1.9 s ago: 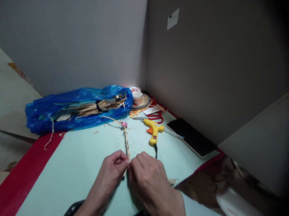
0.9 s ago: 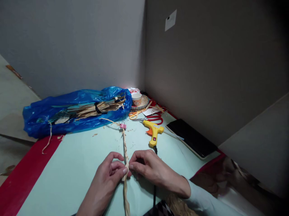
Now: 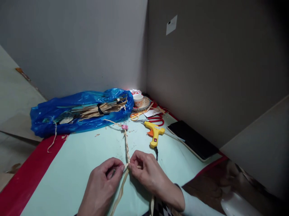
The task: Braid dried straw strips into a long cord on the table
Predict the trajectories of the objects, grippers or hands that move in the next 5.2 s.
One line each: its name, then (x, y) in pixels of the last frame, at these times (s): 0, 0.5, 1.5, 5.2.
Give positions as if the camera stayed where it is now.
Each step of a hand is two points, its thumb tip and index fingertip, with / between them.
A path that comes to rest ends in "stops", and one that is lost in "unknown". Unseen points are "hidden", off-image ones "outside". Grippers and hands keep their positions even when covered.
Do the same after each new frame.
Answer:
left hand: (138, 165)/(137, 172) (142, 184)/(149, 174) (144, 158)/(140, 161) unknown
right hand: (145, 164)/(146, 169) (143, 164)/(143, 166) (142, 161)/(143, 168) (132, 117)/(137, 124)

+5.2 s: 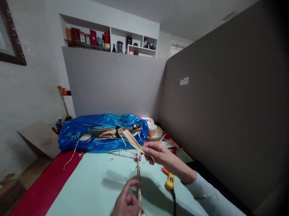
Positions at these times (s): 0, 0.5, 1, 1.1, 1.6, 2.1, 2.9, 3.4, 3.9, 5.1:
braided straw cord: hidden (140, 177) (142, 172) (142, 170) (143, 172) (143, 173) (141, 173) (142, 173) hidden (144, 181)
long dried straw strip: (137, 145) (149, 208) (150, 209) (151, 208) (152, 207) (151, 208) (148, 210) (150, 212) (172, 179) (178, 165)
right hand: (157, 147)/(159, 154) (161, 196)/(164, 207) (156, 190)/(157, 192) (157, 190)/(159, 192) (158, 193)/(160, 193) (157, 204)/(158, 195) (162, 201)/(159, 200) (162, 207)/(162, 203) (196, 177)/(194, 178) (190, 172)/(184, 179)

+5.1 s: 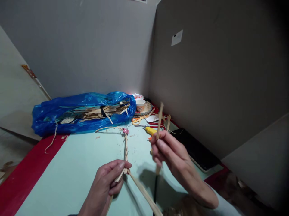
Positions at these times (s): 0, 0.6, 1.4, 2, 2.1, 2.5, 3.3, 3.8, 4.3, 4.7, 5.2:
braided straw cord: (126, 154) (129, 153) (130, 152) (131, 152) (131, 152) (130, 153) (126, 154) (126, 156) (121, 158) (122, 159) (120, 162)
long dried straw strip: (158, 135) (135, 173) (133, 170) (134, 173) (134, 173) (139, 174) (135, 174) (133, 175) hidden hidden hidden
left hand: (140, 161)/(144, 165) (143, 164)/(137, 147) (145, 167)/(144, 162) (146, 168)/(144, 163) (146, 168)/(144, 164) (146, 168)/(141, 166) (143, 164)/(140, 169) (143, 167)/(139, 168) (142, 169)/(140, 168) (143, 170)/(136, 177) (139, 168)/(136, 176)
right hand: (170, 140)/(163, 147) (151, 180)/(148, 183) (147, 177)/(142, 182) (145, 181)/(142, 186) (145, 183)/(141, 186) (144, 188)/(143, 190) (142, 182)/(143, 193) (147, 177)/(146, 185) (146, 172)/(146, 185) (148, 185)/(142, 189) (138, 199)/(129, 195)

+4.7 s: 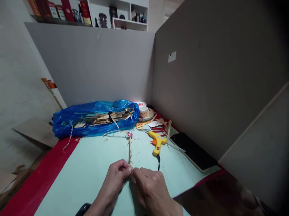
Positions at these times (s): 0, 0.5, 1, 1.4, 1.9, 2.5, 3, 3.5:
left hand: (148, 166)/(142, 172) (145, 163)/(142, 171) (145, 166)/(144, 168) (144, 169)/(144, 170) (141, 167)/(140, 166) (142, 188)/(148, 182) (147, 165)/(145, 170) (147, 169)/(145, 178)
right hand: (153, 178)/(148, 181) (144, 186)/(137, 185) (143, 168)/(143, 169) (143, 168)/(142, 176) (144, 168)/(142, 178) (142, 165)/(138, 176) (145, 166)/(144, 177) (149, 171)/(150, 179)

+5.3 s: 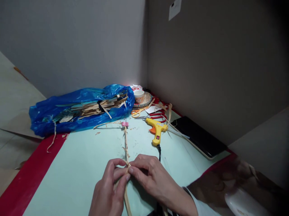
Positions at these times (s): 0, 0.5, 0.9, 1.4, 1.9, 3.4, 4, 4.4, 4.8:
braided straw cord: (126, 150) (128, 150) (128, 152) (128, 151) (128, 151) (130, 158) (127, 159) stops
right hand: (143, 167)/(144, 182) (146, 169)/(157, 182) (147, 170)/(144, 185) (150, 171)/(150, 190) (151, 170)/(149, 178) (155, 185)/(148, 188) (152, 175)/(148, 170) (145, 173)/(143, 186) (143, 173)/(139, 179)

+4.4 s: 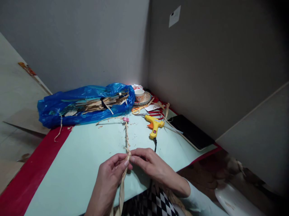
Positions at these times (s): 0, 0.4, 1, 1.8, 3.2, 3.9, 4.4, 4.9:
left hand: (144, 157)/(143, 159) (140, 158)/(138, 163) (146, 177)/(152, 166) (144, 157)/(147, 161) (143, 158)/(145, 158) (141, 162)/(146, 165) (141, 168)/(143, 175) (144, 175)/(147, 174)
right hand: (144, 157)/(142, 168) (142, 157)/(139, 163) (143, 157)/(143, 168) (151, 164)/(145, 170) (146, 161)/(141, 167) (142, 156)/(141, 162) (144, 161)/(141, 166) (142, 160)/(137, 167)

